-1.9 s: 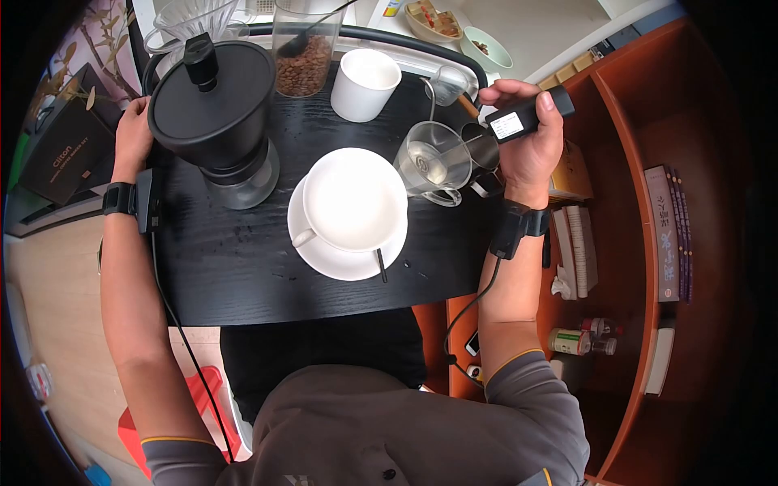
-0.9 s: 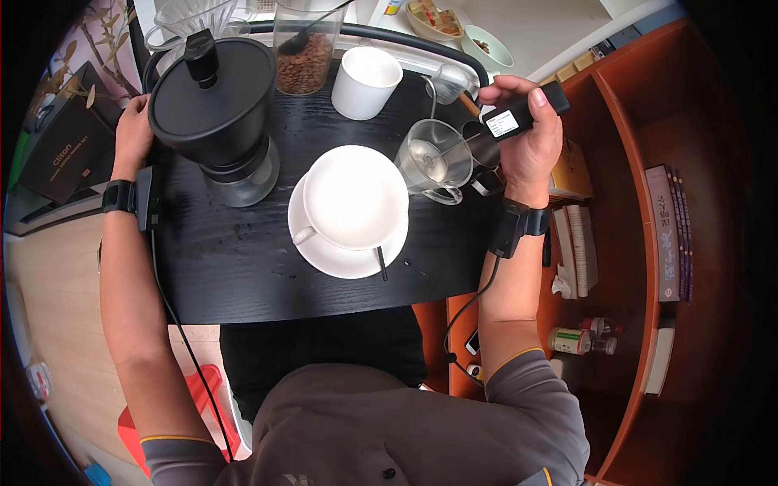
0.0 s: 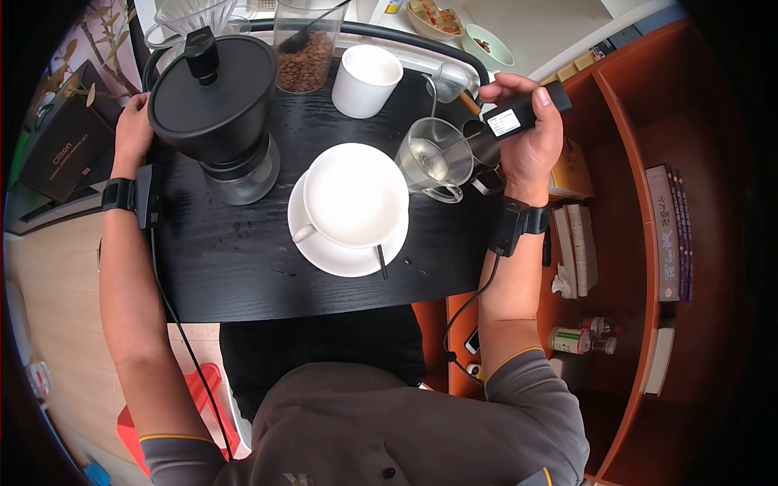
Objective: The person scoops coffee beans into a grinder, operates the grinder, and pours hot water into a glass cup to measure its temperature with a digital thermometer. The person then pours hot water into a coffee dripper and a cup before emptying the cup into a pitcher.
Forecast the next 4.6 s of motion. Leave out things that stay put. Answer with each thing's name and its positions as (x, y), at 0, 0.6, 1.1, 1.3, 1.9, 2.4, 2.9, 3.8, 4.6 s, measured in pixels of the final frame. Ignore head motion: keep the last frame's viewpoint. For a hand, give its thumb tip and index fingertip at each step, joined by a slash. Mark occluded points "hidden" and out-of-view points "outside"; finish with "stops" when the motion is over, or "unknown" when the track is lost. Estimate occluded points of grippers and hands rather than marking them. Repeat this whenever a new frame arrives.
black digital probe thermometer: (520, 114) (519, 117) (510, 116) (510, 116) (507, 115) (494, 114) (504, 114) (515, 113) (519, 114)
right hand: (541, 90)/(498, 75) (537, 91)/(495, 79) (528, 89)/(486, 80) (528, 90)/(486, 79) (524, 89)/(483, 78) (506, 89)/(469, 83) (521, 89)/(480, 79) (537, 89)/(493, 79) (540, 90)/(496, 78)

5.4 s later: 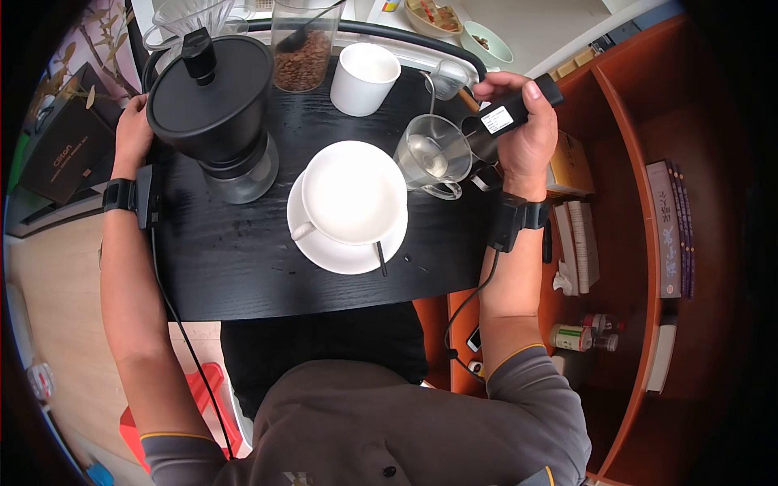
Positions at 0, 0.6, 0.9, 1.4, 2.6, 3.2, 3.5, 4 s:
black digital probe thermometer: (513, 109) (511, 111) (504, 112) (488, 122) (506, 119) (502, 116) (498, 117) (494, 116)
right hand: (534, 83)/(490, 74) (533, 83)/(488, 75) (533, 81)/(488, 75) (505, 100)/(477, 97) (523, 94)/(482, 82) (519, 92)/(480, 81) (514, 92)/(477, 82) (508, 92)/(472, 81)

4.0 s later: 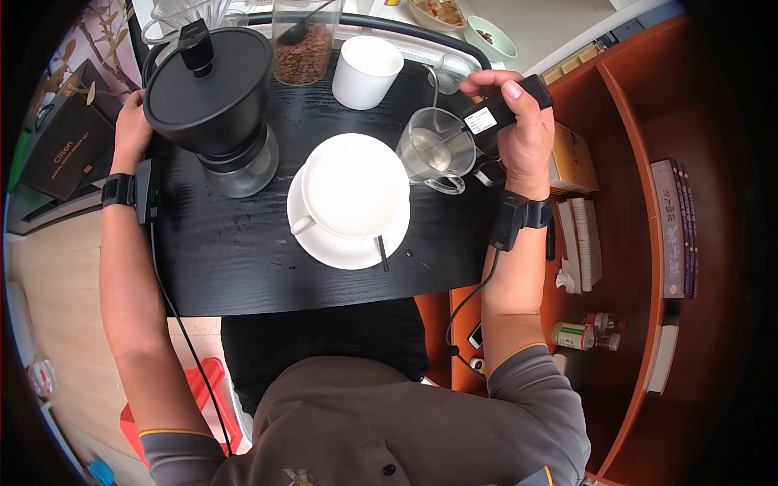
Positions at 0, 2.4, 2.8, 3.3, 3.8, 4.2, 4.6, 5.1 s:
right hand: (512, 85)/(476, 74) (497, 85)/(465, 77) (508, 85)/(470, 77) (516, 81)/(482, 74) (518, 82)/(482, 75) (526, 84)/(486, 73) stops

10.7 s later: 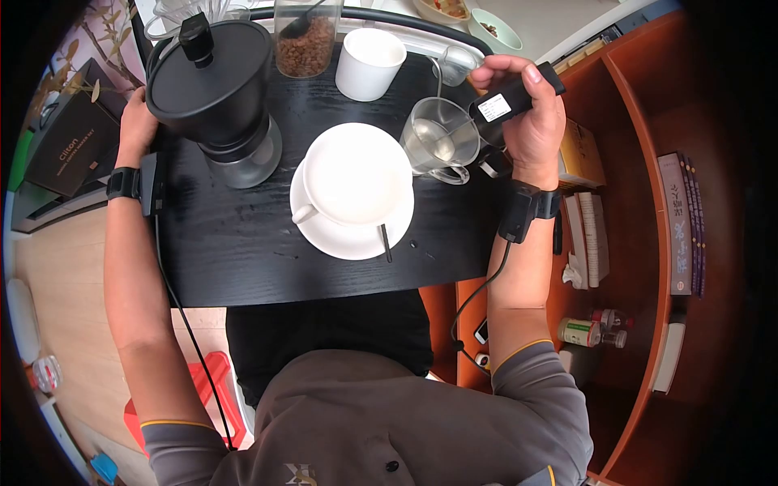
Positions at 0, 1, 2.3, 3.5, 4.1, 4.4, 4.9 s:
black digital probe thermometer: (512, 97) (515, 97) (505, 96) (494, 99) (505, 97) stops
right hand: (532, 68)/(489, 59) (537, 68)/(493, 56) (521, 67)/(483, 58) (508, 68)/(468, 61) (522, 68)/(482, 59) stops

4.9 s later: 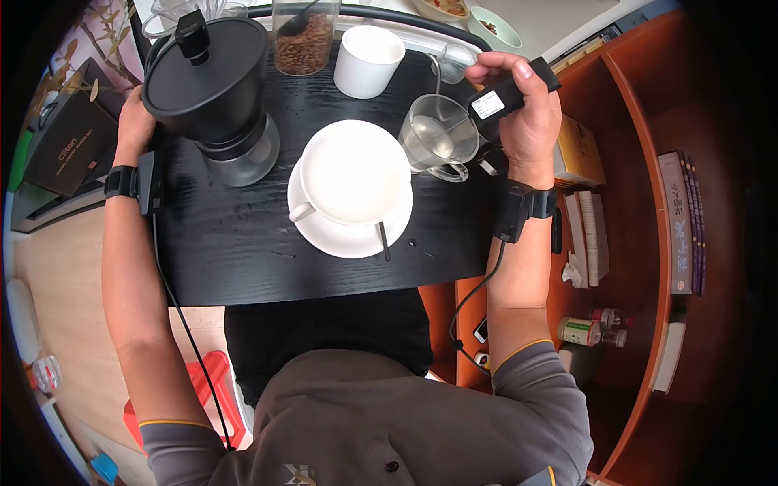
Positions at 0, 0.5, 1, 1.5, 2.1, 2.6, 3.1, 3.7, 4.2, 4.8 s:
right hand: (524, 63)/(482, 56) (520, 62)/(481, 56) (516, 62)/(480, 56) (517, 62)/(481, 56) (519, 63)/(481, 56) (514, 64)/(477, 57) (513, 64)/(476, 57) (505, 62)/(469, 59) (506, 62)/(465, 59) (520, 63)/(477, 57)

